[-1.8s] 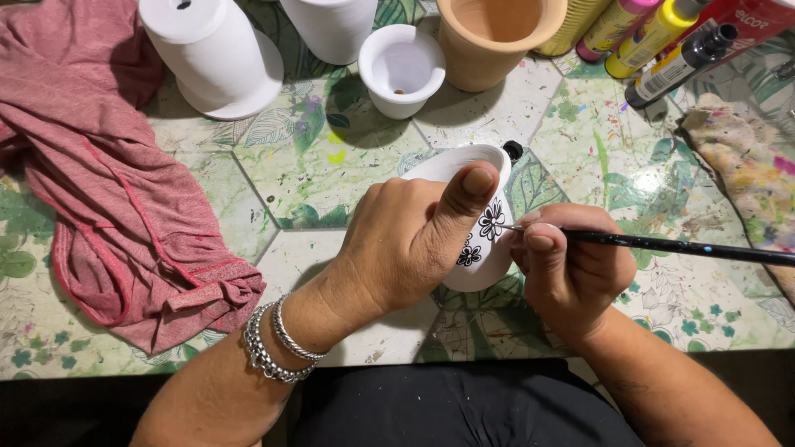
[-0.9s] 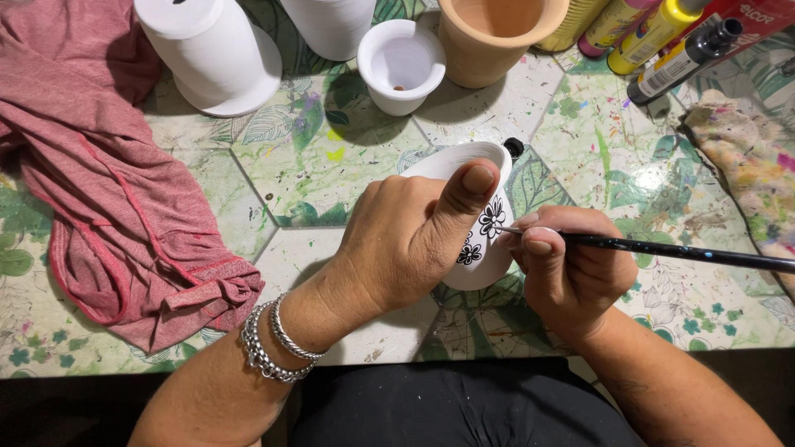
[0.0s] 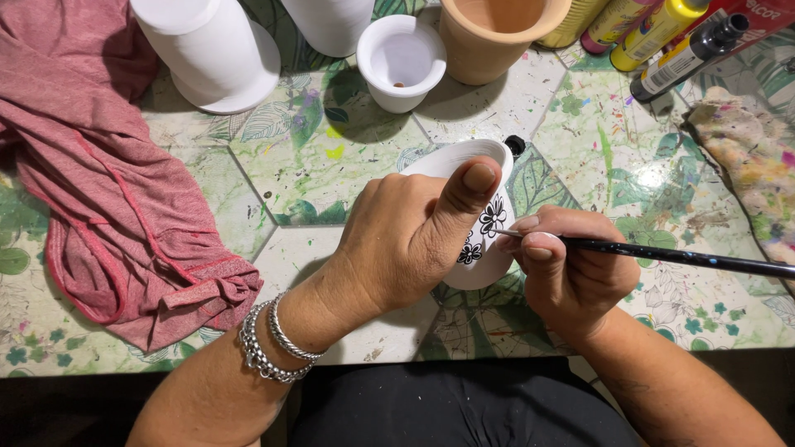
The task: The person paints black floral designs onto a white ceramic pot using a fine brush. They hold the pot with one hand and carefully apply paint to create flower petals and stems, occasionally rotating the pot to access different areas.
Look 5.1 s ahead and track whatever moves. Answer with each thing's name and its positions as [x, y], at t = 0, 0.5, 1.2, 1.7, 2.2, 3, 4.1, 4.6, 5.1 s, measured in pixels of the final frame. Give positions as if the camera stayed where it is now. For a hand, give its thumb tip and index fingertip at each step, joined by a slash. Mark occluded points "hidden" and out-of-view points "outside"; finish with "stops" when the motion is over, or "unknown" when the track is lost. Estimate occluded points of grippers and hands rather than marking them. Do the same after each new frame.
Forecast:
white pot with black painted flowers: [473, 217] [473, 218] [453, 212] [444, 173] [445, 174] [439, 190] stops
fine black paintbrush: [652, 252] [654, 248] [656, 95] [590, 130] [612, 123] [649, 179] [648, 183] [645, 193] [643, 185]
left hand: [485, 177]/[423, 237] [484, 180]/[422, 234] [432, 105]/[409, 221] [415, 96]/[400, 200] [420, 99]/[389, 188] [507, 53]/[434, 157] [506, 51]/[444, 158] stops
right hand: [542, 238]/[538, 232] [550, 232]/[543, 230] [564, 109]/[558, 131] [524, 142]/[523, 145] [534, 134]/[535, 139] [541, 180]/[533, 180] [537, 176]/[532, 178] [530, 188]/[530, 185] [536, 178]/[532, 179]

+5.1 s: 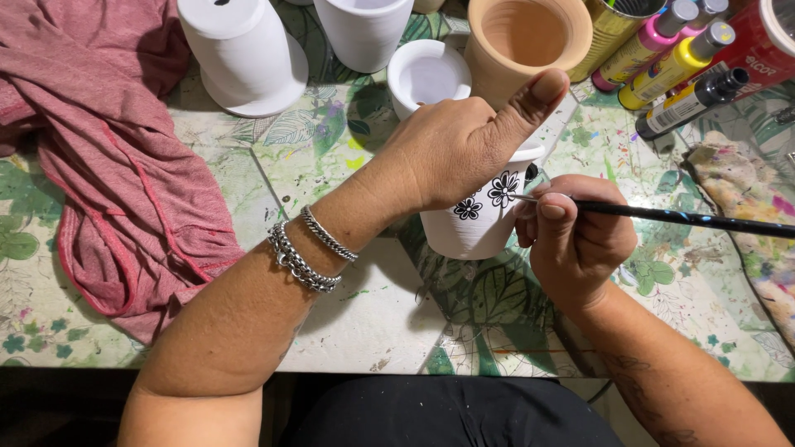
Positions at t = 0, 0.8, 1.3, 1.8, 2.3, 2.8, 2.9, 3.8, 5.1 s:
white pot with black painted flowers: [473, 204] [473, 203] [474, 198] [478, 201] [476, 201] [477, 201] [475, 202] [480, 187] [453, 193]
fine black paintbrush: [658, 215] [656, 218] [682, 206] [654, 214] [657, 215] [658, 215] [657, 215] [594, 155] [645, 189]
left hand: [554, 85]/[470, 170] [555, 89]/[469, 174] [548, 72]/[466, 141] [552, 78]/[464, 161] [552, 80]/[464, 160] [552, 83]/[468, 163] [549, 84]/[468, 161] [529, 68]/[453, 161] [503, 47]/[518, 120]
right hand: [557, 200]/[551, 201] [554, 207]/[549, 206] [619, 197]/[604, 196] [554, 202]/[544, 197] [557, 200]/[549, 200] [556, 200]/[548, 200] [555, 200]/[547, 203] [538, 163]/[540, 163] [541, 187]/[537, 179]

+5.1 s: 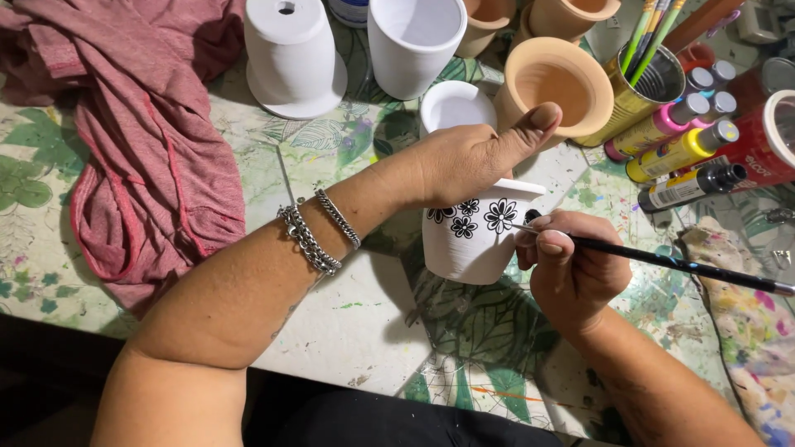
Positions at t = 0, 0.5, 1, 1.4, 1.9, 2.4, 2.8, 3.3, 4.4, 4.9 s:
fine black paintbrush: [652, 258] [649, 261] [646, 258] [644, 258] [643, 258] [641, 260] [642, 261] [641, 259] [637, 258] [733, 210]
left hand: [553, 108]/[542, 173] [554, 111]/[534, 176] [555, 114]/[537, 173] [555, 116]/[533, 179] [554, 119]/[533, 175] [546, 140]/[563, 122] [554, 123]/[526, 182] [557, 120]/[524, 192] [556, 121]/[527, 186] [562, 125]/[519, 198]
right hand: [556, 238]/[551, 230] [552, 244]/[548, 236] [550, 247]/[545, 241] [550, 238]/[549, 234] [552, 243]/[547, 239] [551, 244]/[547, 240] [556, 247]/[549, 238] [555, 239]/[550, 233] [556, 242]/[551, 237] [717, 199]/[691, 194]

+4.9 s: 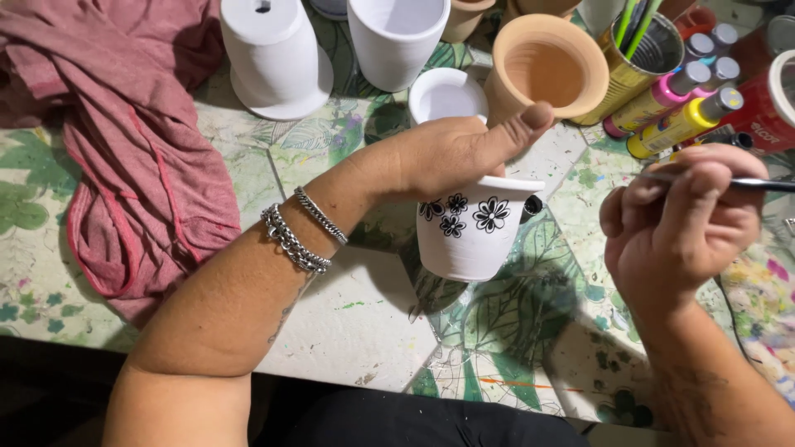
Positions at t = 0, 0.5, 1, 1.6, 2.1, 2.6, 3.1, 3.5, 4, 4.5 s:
fine black paintbrush: [733, 181] [624, 197] [614, 202] [654, 244] [632, 269] [634, 268] stops
left hand: [544, 108]/[513, 183] [518, 164]/[477, 213] [506, 159]/[478, 208] [513, 168]/[483, 213] [510, 172]/[482, 213] stops
right hand: [715, 171]/[688, 168] [559, 191]/[557, 199] [552, 194]/[550, 201] [575, 228]/[551, 226] [547, 240]/[537, 232] [546, 241]/[538, 232] [556, 242]/[545, 235] [547, 242]/[539, 233] stops

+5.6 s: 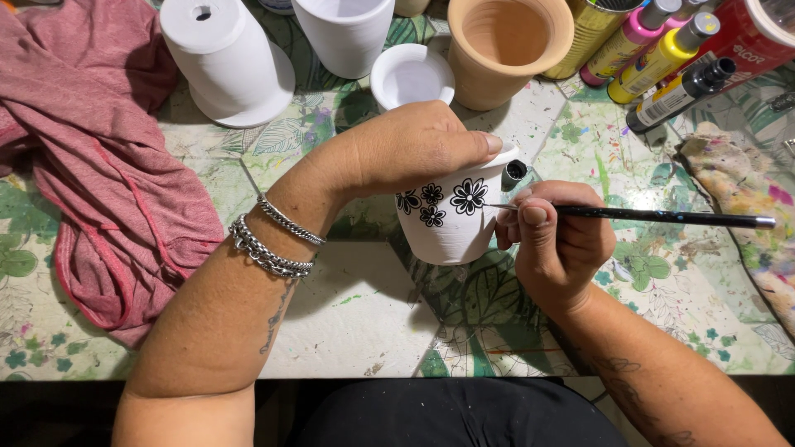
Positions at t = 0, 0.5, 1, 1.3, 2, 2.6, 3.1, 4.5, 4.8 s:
white pot with black painted flowers: [450, 204] [449, 204] [450, 205] [450, 204] [448, 201] [444, 214] [442, 216] [416, 204] [416, 208]
fine black paintbrush: [629, 214] [628, 212] [627, 220] [624, 216] outside [734, 128] [724, 131] [712, 127] [717, 129]
left hand: [483, 145]/[458, 193] [481, 146]/[456, 194] [482, 148]/[456, 194] [481, 147]/[456, 195] [464, 80]/[447, 190] [371, 75]/[456, 179] [401, 72]/[464, 171] [513, 72]/[449, 142] [526, 99]/[456, 154]
right hand: [535, 204]/[527, 204] [536, 203]/[527, 203] [536, 208]/[525, 203] [529, 207]/[520, 202] outside/[753, 96] [681, 107]/[652, 122] [670, 112]/[644, 137] stops

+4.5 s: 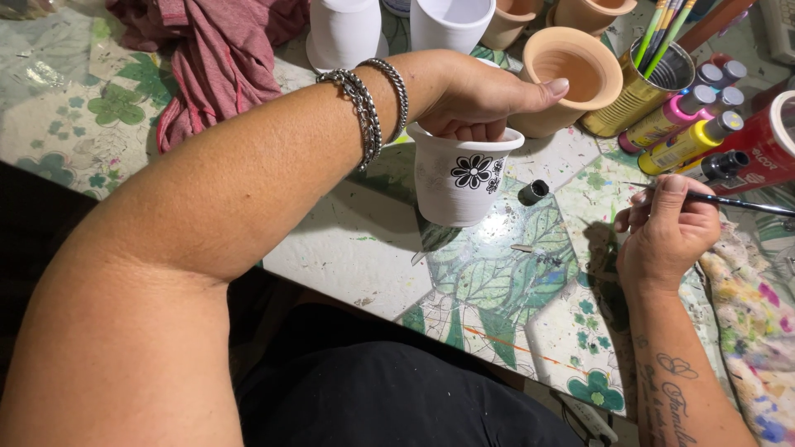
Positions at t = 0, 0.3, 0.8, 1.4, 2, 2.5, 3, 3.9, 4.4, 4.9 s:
white pot with black painted flowers: [461, 171] [462, 169] [443, 163] [484, 170] [490, 174] [496, 175] [496, 177] [409, 28] hidden hidden
fine black paintbrush: [720, 200] [724, 201] [728, 201] [731, 204] [732, 207] [726, 207] [726, 211] [481, 98] [405, 191] [606, 207]
left hand: [572, 85]/[504, 132] [575, 104]/[507, 139] [490, 133]/[467, 146] [512, 130]/[458, 136] [457, 225]/[489, 129] [453, 215]/[498, 148] [445, 222]/[531, 128] [404, 124]/outside unknown
right hand: [680, 175]/[659, 191] [683, 175]/[660, 193] [678, 173]/[663, 193] [676, 177]/[665, 190] [674, 178]/[661, 192] [671, 179]/[663, 192] [660, 181]/[643, 195] [477, 107]/[481, 112] [411, 127]/[402, 121] [555, 209]/[592, 179]

